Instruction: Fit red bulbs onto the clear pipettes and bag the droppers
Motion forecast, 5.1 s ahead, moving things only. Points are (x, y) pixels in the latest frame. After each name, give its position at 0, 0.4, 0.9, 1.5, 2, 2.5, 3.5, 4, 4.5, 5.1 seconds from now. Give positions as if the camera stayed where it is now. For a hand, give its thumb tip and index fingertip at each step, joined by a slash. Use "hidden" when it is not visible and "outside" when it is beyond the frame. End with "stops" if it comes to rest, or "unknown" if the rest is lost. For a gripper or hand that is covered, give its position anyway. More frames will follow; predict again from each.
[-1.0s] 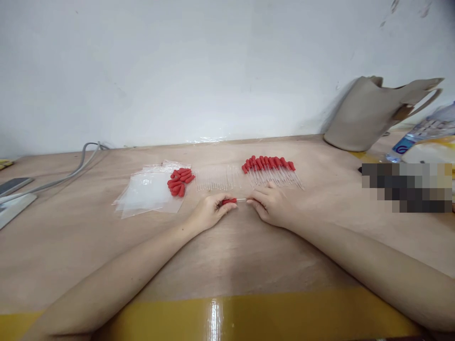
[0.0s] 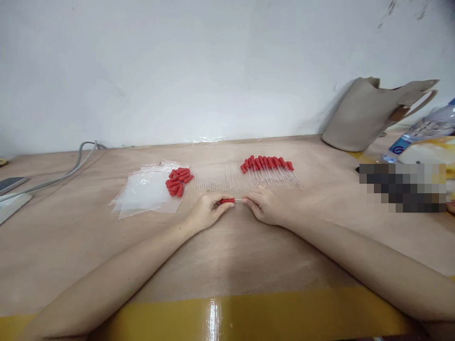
red rubber bulb: (227, 201) (230, 197) (268, 149) (287, 163) hidden hidden hidden hidden hidden hidden
clear pipette: (241, 200) (243, 196) (275, 159) hidden hidden hidden hidden hidden hidden hidden
clear pipette: hidden hidden hidden hidden hidden hidden (242, 194) (240, 199) stops
left hand: (233, 204)/(235, 202) (231, 203)/(231, 191) (232, 204)/(233, 202) (232, 204)/(233, 202) (233, 204)/(234, 203) (183, 189)/(180, 190) (227, 198)/(229, 199) (230, 202)/(232, 202) (233, 208)/(235, 208) (232, 204)/(234, 203)
right hand: (244, 200)/(245, 205) (251, 197)/(248, 199) (273, 159)/(276, 163) (283, 168)/(289, 173) (253, 171)/(259, 177) (237, 179)/(237, 179) (253, 198)/(245, 196) (248, 202)/(241, 201) (249, 202)/(246, 206) (250, 201)/(248, 204)

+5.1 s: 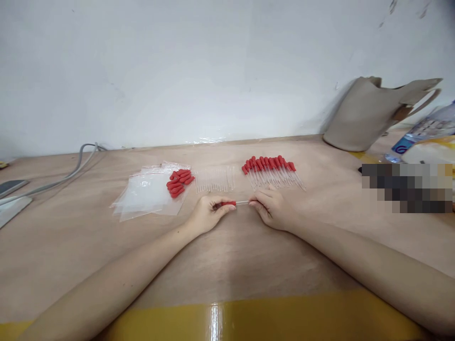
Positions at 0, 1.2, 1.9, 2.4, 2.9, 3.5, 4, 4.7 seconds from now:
red rubber bulb: (229, 204) (291, 151) hidden hidden hidden hidden hidden hidden
clear pipette: (244, 202) (299, 164) hidden hidden hidden hidden hidden hidden
clear pipette: hidden hidden hidden hidden (244, 180) (256, 185) (249, 191) (248, 189)
pile of red bulbs: (180, 182) (180, 182) (180, 182) (180, 182) (184, 177) (200, 179) (201, 180) (195, 180)
clear zip bags: (157, 191) (157, 191) (157, 191) (157, 191) (157, 191) (170, 192) (166, 190) (170, 194)
left hand: (234, 206)/(236, 204) (231, 208)/(234, 200) (232, 208)/(236, 204) (211, 186)/(211, 183) (191, 176)/(188, 169) (203, 171)/(198, 167) (204, 176)/(197, 177) (222, 193)/(221, 186)
right hand: (252, 203)/(250, 206) (294, 164)/(297, 168) (280, 175)/(280, 176) (236, 176)/(236, 177) (253, 183)/(255, 185) (263, 187)/(265, 190) (257, 193)/(257, 195) (256, 193)/(250, 193)

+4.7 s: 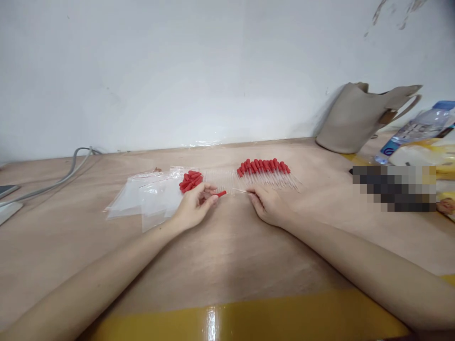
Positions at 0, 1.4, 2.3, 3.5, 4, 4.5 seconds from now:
red rubber bulb: (220, 194) (221, 204) (220, 206) (220, 209) (256, 158) (274, 166)
clear pipette: (243, 191) (236, 203) (236, 203) (234, 207) (265, 168) hidden
left hand: (217, 196)/(217, 189) (226, 208)/(227, 206) (227, 211)/(227, 204) (228, 213)/(229, 208) (221, 206)/(220, 187) (222, 207)/(224, 202)
right hand: (251, 195)/(245, 195) (244, 204)/(242, 208) (245, 203)/(242, 203) (240, 206)/(247, 215) (267, 170)/(269, 178) (272, 171)/(279, 178)

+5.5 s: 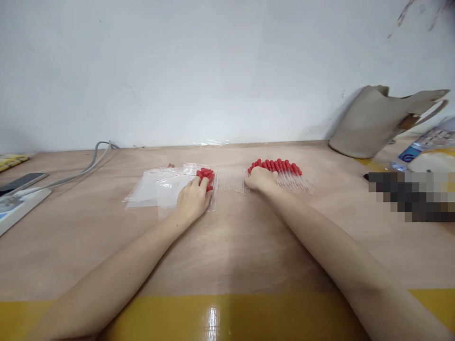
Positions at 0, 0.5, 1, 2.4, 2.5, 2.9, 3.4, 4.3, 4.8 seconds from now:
red rubber bulb: hidden (219, 185) (240, 205) (241, 209) (240, 209) (236, 203) (237, 208) (249, 186) (294, 162)
clear pipette: hidden (263, 169) (256, 193) (252, 208) (252, 207) (251, 203) (251, 208) (263, 190) (300, 172)
left hand: (210, 190)/(207, 186) (220, 192)/(219, 191) (241, 210)/(244, 205) (243, 212)/(247, 212) (243, 211)/(246, 211) (242, 208)/(242, 204) (243, 213)/(244, 209) (238, 205)/(238, 185) (239, 207)/(243, 199)
right hand: (250, 180)/(250, 181) (264, 174)/(263, 176) (263, 198)/(259, 198) (258, 208)/(255, 211) (258, 208)/(255, 211) (260, 204)/(255, 203) (259, 208)/(257, 212) (266, 192)/(264, 196) (300, 171)/(300, 174)

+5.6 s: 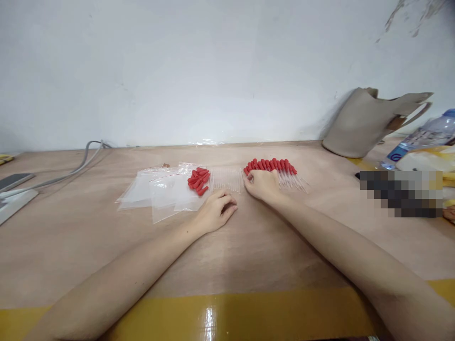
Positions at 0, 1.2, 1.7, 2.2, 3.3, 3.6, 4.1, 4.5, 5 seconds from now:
red rubber bulb: hidden (228, 194) (226, 195) (232, 207) (229, 208) (228, 208) (237, 194) (267, 155) hidden
clear pipette: hidden (241, 195) (241, 197) (244, 206) (244, 207) (243, 207) (251, 198) (275, 161) hidden
left hand: (236, 207)/(237, 207) (227, 195)/(229, 197) (229, 198)/(231, 195) (233, 208)/(236, 209) (236, 212)/(237, 208) (237, 212)/(238, 208) (233, 205)/(231, 185) (233, 207)/(233, 204) (233, 207)/(234, 205)
right hand: (248, 177)/(250, 182) (253, 200)/(242, 197) (250, 203)/(243, 200) (251, 206)/(243, 205) (249, 206)/(249, 211) (245, 207)/(246, 211) (254, 200)/(254, 206) (273, 164)/(275, 171) (266, 171)/(269, 176)

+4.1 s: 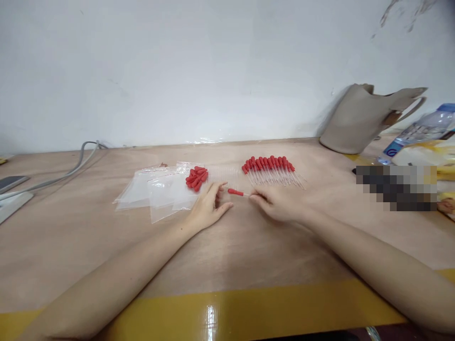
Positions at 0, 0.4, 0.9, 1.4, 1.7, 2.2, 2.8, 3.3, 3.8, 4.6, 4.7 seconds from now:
red rubber bulb: (235, 192) (265, 153) hidden hidden hidden hidden hidden hidden hidden hidden hidden
clear pipette: (249, 196) (273, 159) hidden hidden hidden hidden hidden hidden hidden hidden hidden
red rubber bulb: hidden hidden hidden hidden hidden hidden hidden (220, 190) (227, 195) (228, 203) (229, 204)
clear pipette: hidden hidden hidden hidden hidden (247, 188) (247, 189) (243, 190) (239, 196) (241, 202) (242, 203)
left hand: (231, 204)/(229, 183) (231, 205)/(232, 203) (232, 206)/(232, 203) (215, 189)/(216, 189) (198, 183)/(195, 182) (194, 182)/(191, 183) (197, 183)/(197, 187) (219, 192)/(220, 191) (231, 199)/(231, 197) (233, 207)/(234, 208) (233, 207)/(234, 208)
right hand: (252, 198)/(252, 203) (270, 162)/(272, 168) (264, 169)/(267, 174) (241, 177)/(244, 182) (241, 178)/(243, 180) (253, 188)/(254, 190) (254, 190)/(253, 190) (252, 192)/(246, 192) (248, 199)/(243, 198) (251, 201)/(246, 203) (251, 202)/(246, 204)

